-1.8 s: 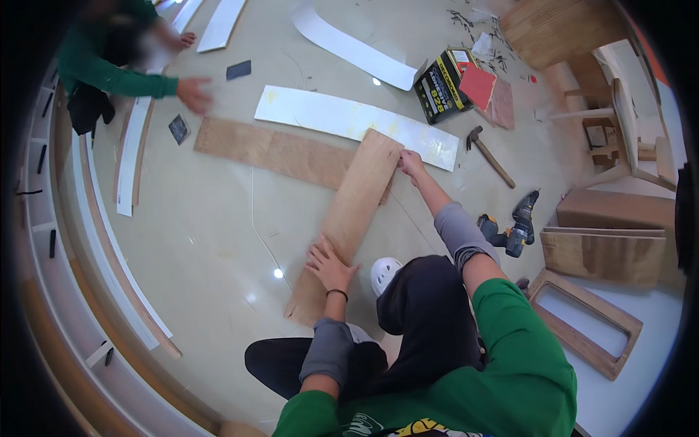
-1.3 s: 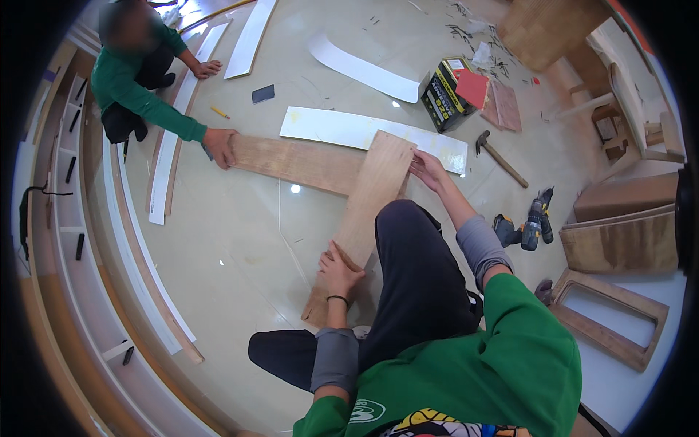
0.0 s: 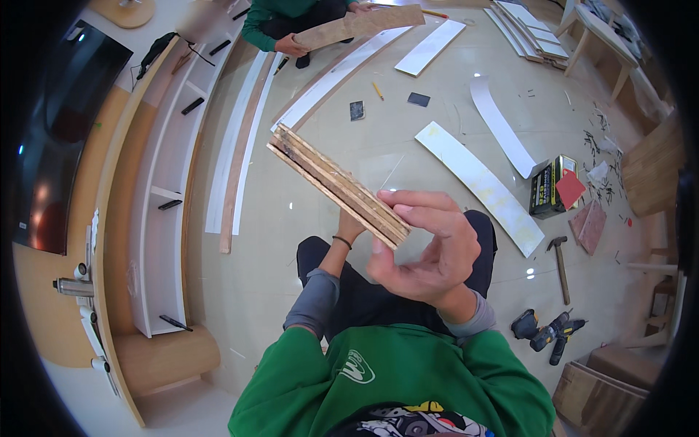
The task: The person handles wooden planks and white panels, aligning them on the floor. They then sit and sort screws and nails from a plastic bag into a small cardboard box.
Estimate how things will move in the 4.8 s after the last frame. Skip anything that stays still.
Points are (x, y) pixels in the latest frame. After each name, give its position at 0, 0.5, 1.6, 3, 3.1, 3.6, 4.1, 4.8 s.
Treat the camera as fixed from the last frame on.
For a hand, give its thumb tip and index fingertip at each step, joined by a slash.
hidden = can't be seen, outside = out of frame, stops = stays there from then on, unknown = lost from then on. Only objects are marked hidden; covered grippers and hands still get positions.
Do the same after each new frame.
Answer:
stack of long plywood planks: (341, 188) (348, 216) (462, 197) (474, 194) (475, 191) (482, 192) (478, 183) (463, 193)
left hand: (382, 210)/(361, 184) (377, 209)/(360, 187) (335, 208)/(300, 199) (420, 159)/(430, 163) (425, 157)/(433, 160) (412, 172)/(398, 174) (412, 179)/(412, 164) (448, 197)/(436, 196)
right hand: (379, 235)/(405, 205) (369, 287)/(402, 202) (541, 229)/(534, 213) (528, 241)/(517, 232) (525, 240)/(513, 231) (505, 253)/(509, 259) (490, 217)/(497, 180) (467, 237)/(479, 210)

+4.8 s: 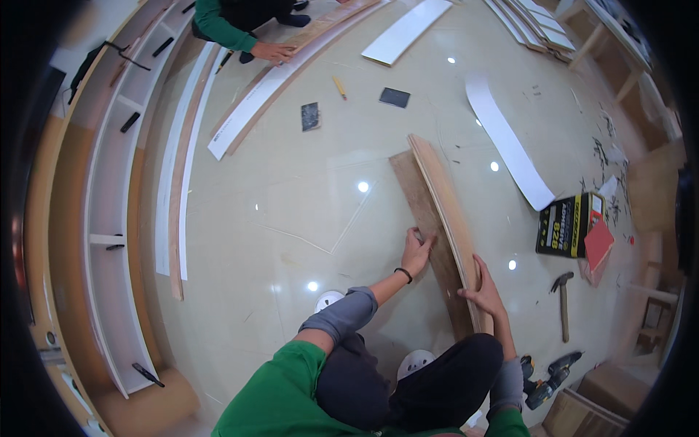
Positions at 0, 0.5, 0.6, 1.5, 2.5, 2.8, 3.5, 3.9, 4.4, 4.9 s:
stack of long plywood planks: (455, 232) (460, 244) (468, 248) (487, 264) (532, 290) (540, 306) (410, 290) (362, 300) (356, 308) (356, 308)
single long plywood plank: (430, 235) (438, 261) (449, 270) (473, 275) (473, 275) (473, 275) (473, 275) (473, 275) (473, 275) (442, 287)
white glue-stained laminate sheet: hidden hidden hidden (447, 238) (451, 272) (456, 286) (456, 286) (442, 270) (454, 271) (455, 257)
left hand: (434, 234)/(418, 229) (424, 229)/(410, 223) (425, 220)/(426, 217) (416, 208)/(417, 201) (437, 177)/(445, 184) (364, 274)/(368, 274) (395, 260)/(417, 266) (371, 273)/(383, 280) (365, 279)/(371, 286) (360, 280)/(368, 285)
right hand: (460, 294)/(476, 254) (469, 313)/(473, 268) (476, 315)/(476, 273) (481, 309)/(482, 278) (509, 327)/(547, 297) (505, 351)/(545, 328) (454, 337)/(443, 302) (441, 301)/(465, 267) (446, 300)/(475, 271) (440, 286)/(467, 261)

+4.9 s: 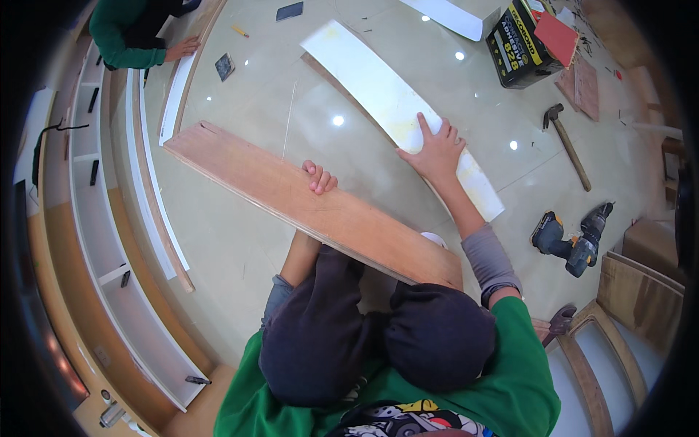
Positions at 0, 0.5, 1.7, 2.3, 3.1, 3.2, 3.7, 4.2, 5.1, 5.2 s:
stack of long plywood planks: (317, 205) (327, 215) (309, 200) (249, 281) (248, 281) (238, 278) (246, 243) (243, 240) (171, 264) (135, 287)
single long plywood plank: (384, 137) (396, 138) (389, 130) (322, 155) (249, 224) (260, 238) (342, 333) (354, 268) (245, 71) (146, 36)
white glue-stained laminate sheet: (404, 114) (413, 124) (409, 109) (347, 123) (301, 172) (321, 180) (421, 245) (423, 223) (378, 87) (375, 69)
left hand: (301, 171)/(310, 171) (305, 171)/(310, 173) (255, 207)/(288, 190) (231, 317)/(235, 293) (211, 305)/(218, 290) (202, 292)/(211, 280) (188, 243)/(204, 238) (184, 241)/(204, 233) (137, 236)/(136, 230) (106, 250)/(103, 244)
right hand: (404, 152)/(422, 115) (404, 169)/(423, 120) (432, 165)/(446, 119) (403, 187)/(406, 142) (336, 215)/(329, 163) (353, 225)/(346, 176) (416, 290)/(453, 270) (409, 295)/(457, 273) (410, 192)/(456, 110) (415, 214)/(479, 101)

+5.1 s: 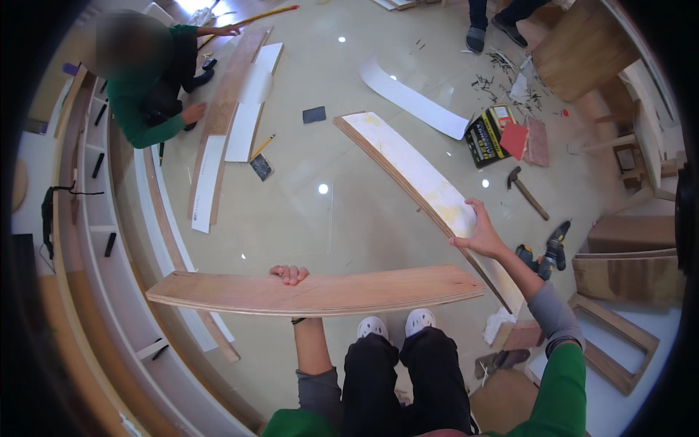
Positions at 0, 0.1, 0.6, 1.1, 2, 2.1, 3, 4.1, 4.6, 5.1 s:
stack of long plywood planks: (315, 294) (309, 308) hidden hidden outside outside outside outside stops
single long plywood plank: (421, 202) (431, 205) (530, 241) (539, 118) outside outside hidden (356, 14) stops
white glue-stained laminate sheet: (437, 194) (449, 196) (612, 231) (582, 40) outside outside outside outside stops
left hand: (275, 277)/(279, 272) (268, 286)/(273, 280) (95, 269)/(100, 241) outside outside outside outside/(326, 9) (333, 6)/(332, 10) (332, 7)/(327, 11) (329, 23)/(324, 24)
right hand: (452, 243)/(469, 203) (464, 249)/(482, 205) (589, 329)/(619, 252) (611, 136)/(611, 111) outside outside outside (360, 6)/outside stops

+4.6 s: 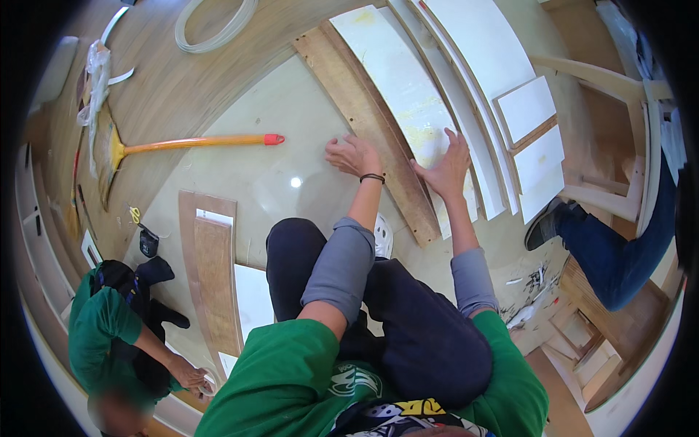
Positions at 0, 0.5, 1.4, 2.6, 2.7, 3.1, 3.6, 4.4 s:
white glue-stained laminate sheet: (413, 113) (411, 105) (413, 96) stops
left hand: (347, 137)/(334, 141) (336, 175)/(327, 175) (254, 386)/(258, 377) outside outside outside outside outside
right hand: (415, 161)/(448, 129) (415, 169)/(449, 130) (466, 422)/(496, 395) unknown

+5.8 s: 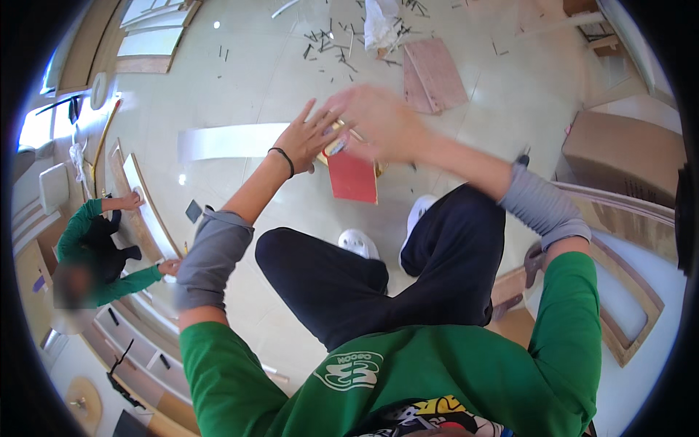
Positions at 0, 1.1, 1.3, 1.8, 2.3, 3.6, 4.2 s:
black adhesive can with red spreader: (344, 153) (249, 235) (228, 266) (257, 320) (283, 327) (409, 347) hidden
short reddish plywood boards: (433, 75) (429, 75) (423, 72) (457, 82) (359, 119) (410, 138) (557, 180)
left hand: (316, 158)/(354, 122) (251, 279)/(207, 270) (240, 302)/(203, 302) (264, 334)/(247, 340) (277, 328)/(262, 330) (363, 83)/(340, 45) (590, 160)/(587, 143)
right hand: (352, 143)/(336, 109) (408, 85)/(443, 67) (405, 86)/(440, 66) (487, 103)/(456, 75) (392, 117)/(353, 111) (492, 197)/(444, 128) (514, 285)/(522, 300)

